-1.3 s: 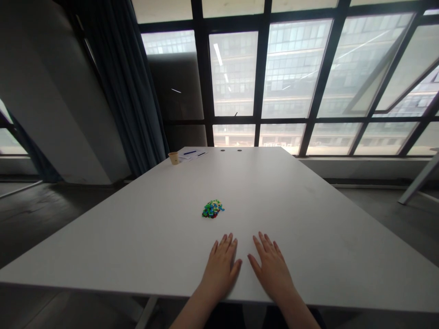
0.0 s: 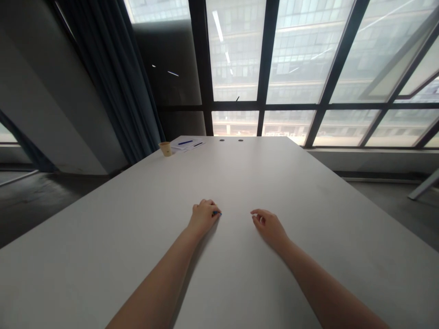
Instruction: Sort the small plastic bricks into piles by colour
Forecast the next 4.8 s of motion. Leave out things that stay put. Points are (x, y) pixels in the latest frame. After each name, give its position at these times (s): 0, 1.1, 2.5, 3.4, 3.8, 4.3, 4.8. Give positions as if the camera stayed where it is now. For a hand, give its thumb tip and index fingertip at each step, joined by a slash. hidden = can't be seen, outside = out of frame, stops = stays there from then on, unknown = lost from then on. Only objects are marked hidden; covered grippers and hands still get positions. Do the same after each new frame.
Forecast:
small blue brick: hidden (249, 216) (247, 201) stops
small pale blue brick: hidden hidden hidden (242, 214) (242, 217) (253, 210) (249, 203)
left hand: (218, 214)/(221, 214) (231, 211)/(236, 209) (241, 212)/(241, 213) (241, 216)/(240, 213) (244, 218)/(242, 218) (217, 213)/(219, 212) (216, 213)/(220, 215)
right hand: (255, 217)/(250, 215) (250, 218)/(247, 216) (254, 210)/(248, 207) (247, 215)/(242, 213) (243, 219)/(242, 220) (256, 208)/(255, 210) (253, 199)/(252, 201)

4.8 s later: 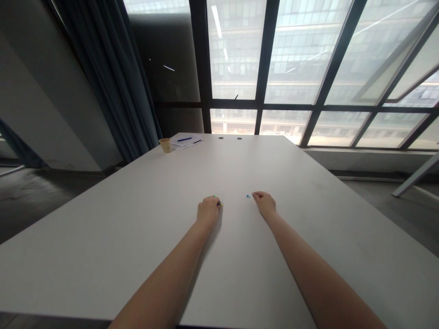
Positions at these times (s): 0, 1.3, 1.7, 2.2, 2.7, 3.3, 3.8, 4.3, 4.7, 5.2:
small blue brick: hidden (242, 210) (252, 204) (248, 197) stops
left hand: (219, 206)/(222, 208) (243, 207)/(242, 212) (228, 204)/(232, 203) (220, 205)/(222, 207) (243, 210)/(240, 206) (246, 214)/(242, 204) (225, 206)/(229, 201) (220, 207)/(222, 204) stops
right hand: (253, 194)/(252, 195) (245, 211)/(241, 208) (252, 206)/(249, 204) (250, 198)/(248, 196) (256, 204)/(253, 200) (246, 214)/(242, 211) (253, 207)/(251, 207) (254, 204)/(252, 204) (261, 202)/(256, 201) (261, 203)/(256, 202)

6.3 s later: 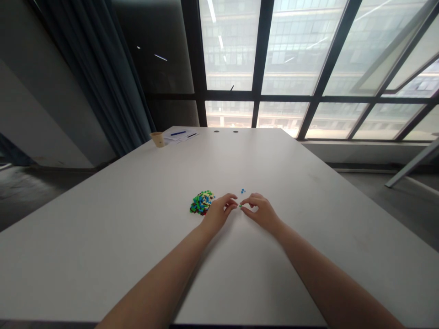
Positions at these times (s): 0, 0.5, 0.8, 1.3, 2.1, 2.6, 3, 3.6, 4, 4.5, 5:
small green brick: (241, 207) (247, 221) (246, 221) (245, 217) stops
small pale yellow brick: hidden hidden hidden hidden hidden (232, 202) (236, 204) (238, 206) (255, 196) (259, 190) (258, 191)
left hand: (235, 205)/(237, 200) (216, 205)/(217, 203) (212, 206)/(216, 208) (212, 203)/(217, 206) (209, 201)/(213, 200) (232, 200)/(230, 199) (237, 203)/(232, 198) (240, 207)/(234, 201) (229, 203)/(230, 200) (210, 204)/(213, 203) (211, 201)/(214, 205)
right hand: (244, 208)/(241, 207) (251, 219)/(249, 218) (249, 222)/(252, 223) (247, 216)/(247, 217) (248, 211)/(246, 213) (248, 209)/(245, 211) (248, 207)/(244, 208) (242, 210)/(238, 208) (257, 197)/(255, 198) (262, 190)/(259, 190) (269, 197)/(265, 197)

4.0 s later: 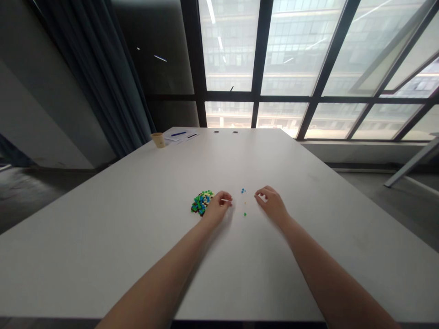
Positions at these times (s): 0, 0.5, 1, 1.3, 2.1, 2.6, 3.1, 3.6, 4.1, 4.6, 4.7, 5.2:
small blue brick: hidden hidden hidden hidden (242, 208) (247, 195) stops
small blue brick: hidden hidden hidden hidden hidden hidden hidden hidden (224, 199) (239, 204) (240, 205) (251, 195)
left hand: (230, 203)/(231, 199) (211, 204)/(214, 202) (212, 201)/(215, 204) (227, 199)/(228, 200) (244, 207)/(242, 208) (213, 203)/(213, 200) (210, 199)/(212, 202) (209, 200)/(211, 202) (220, 202)/(222, 202) (235, 206)/(235, 206) (236, 206)/(236, 207) (214, 199)/(217, 199)
right hand: (257, 197)/(255, 198) (262, 190)/(260, 190) (269, 197)/(265, 197) (263, 197)/(259, 197) (246, 208)/(243, 208) (249, 194)/(248, 197) (254, 196)/(253, 198) (256, 199)/(254, 201) (251, 202)/(248, 205) (242, 208)/(240, 205) (243, 208)/(240, 205) (253, 196)/(252, 196)

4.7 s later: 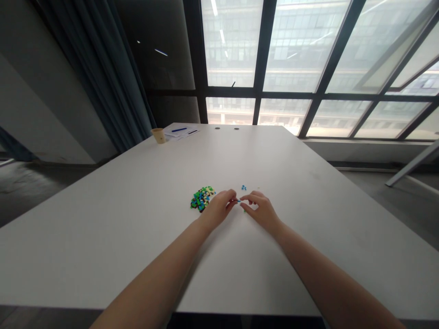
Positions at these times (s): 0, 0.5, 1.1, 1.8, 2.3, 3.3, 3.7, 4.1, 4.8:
small blue brick: (239, 201) (251, 191) (247, 190) stops
small dark red brick: hidden hidden hidden (236, 201) (240, 202) (263, 200) stops
small pale yellow brick: hidden hidden hidden hidden hidden hidden hidden (242, 203) (271, 191)
left hand: (236, 202)/(235, 202) (214, 195)/(217, 195) (212, 197)/(215, 198) (235, 201)/(236, 200) (240, 203)/(239, 203) (213, 197)/(214, 197) (224, 196)/(229, 190) (239, 204)/(245, 193) (219, 198)/(217, 194)
right hand: (242, 204)/(239, 201) (253, 192)/(252, 193) (249, 189)/(248, 190) (245, 203)/(243, 200) (242, 205)/(239, 202) (265, 200)/(263, 199) (260, 196)/(256, 196) (247, 205)/(244, 200) (271, 191)/(270, 191)

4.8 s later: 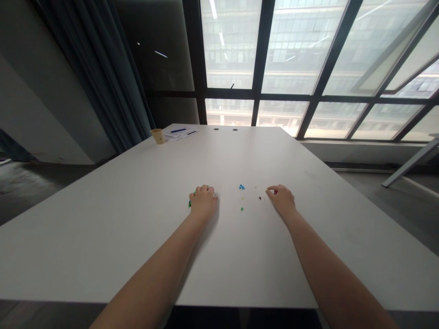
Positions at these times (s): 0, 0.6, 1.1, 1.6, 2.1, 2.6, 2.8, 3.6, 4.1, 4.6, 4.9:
small pale yellow brick: (267, 190) (257, 189) stops
small dark red brick: hidden hidden hidden (233, 198) (238, 201) (261, 200) (261, 201) hidden hidden hidden hidden
small blue brick: hidden hidden hidden hidden hidden hidden hidden (235, 199) (239, 203) (247, 187) (243, 187)
left hand: (216, 197)/(214, 193) (210, 198)/(209, 196) (208, 194)/(209, 194) (232, 200)/(237, 198) (236, 203)/(241, 194) (212, 200)/(211, 196) (210, 198)/(212, 197) (232, 201)/(236, 196) (237, 206)/(242, 200) (211, 197)/(211, 194) (208, 196)/(210, 196)
right hand: (267, 190)/(267, 190) (266, 194)/(259, 190) (265, 192)/(260, 188) (248, 199)/(243, 196) (242, 203)/(240, 201) (265, 201)/(264, 200) (265, 199)/(264, 198) (250, 201)/(247, 198) (243, 205)/(240, 203) (250, 188)/(251, 188) (245, 187)/(246, 188)

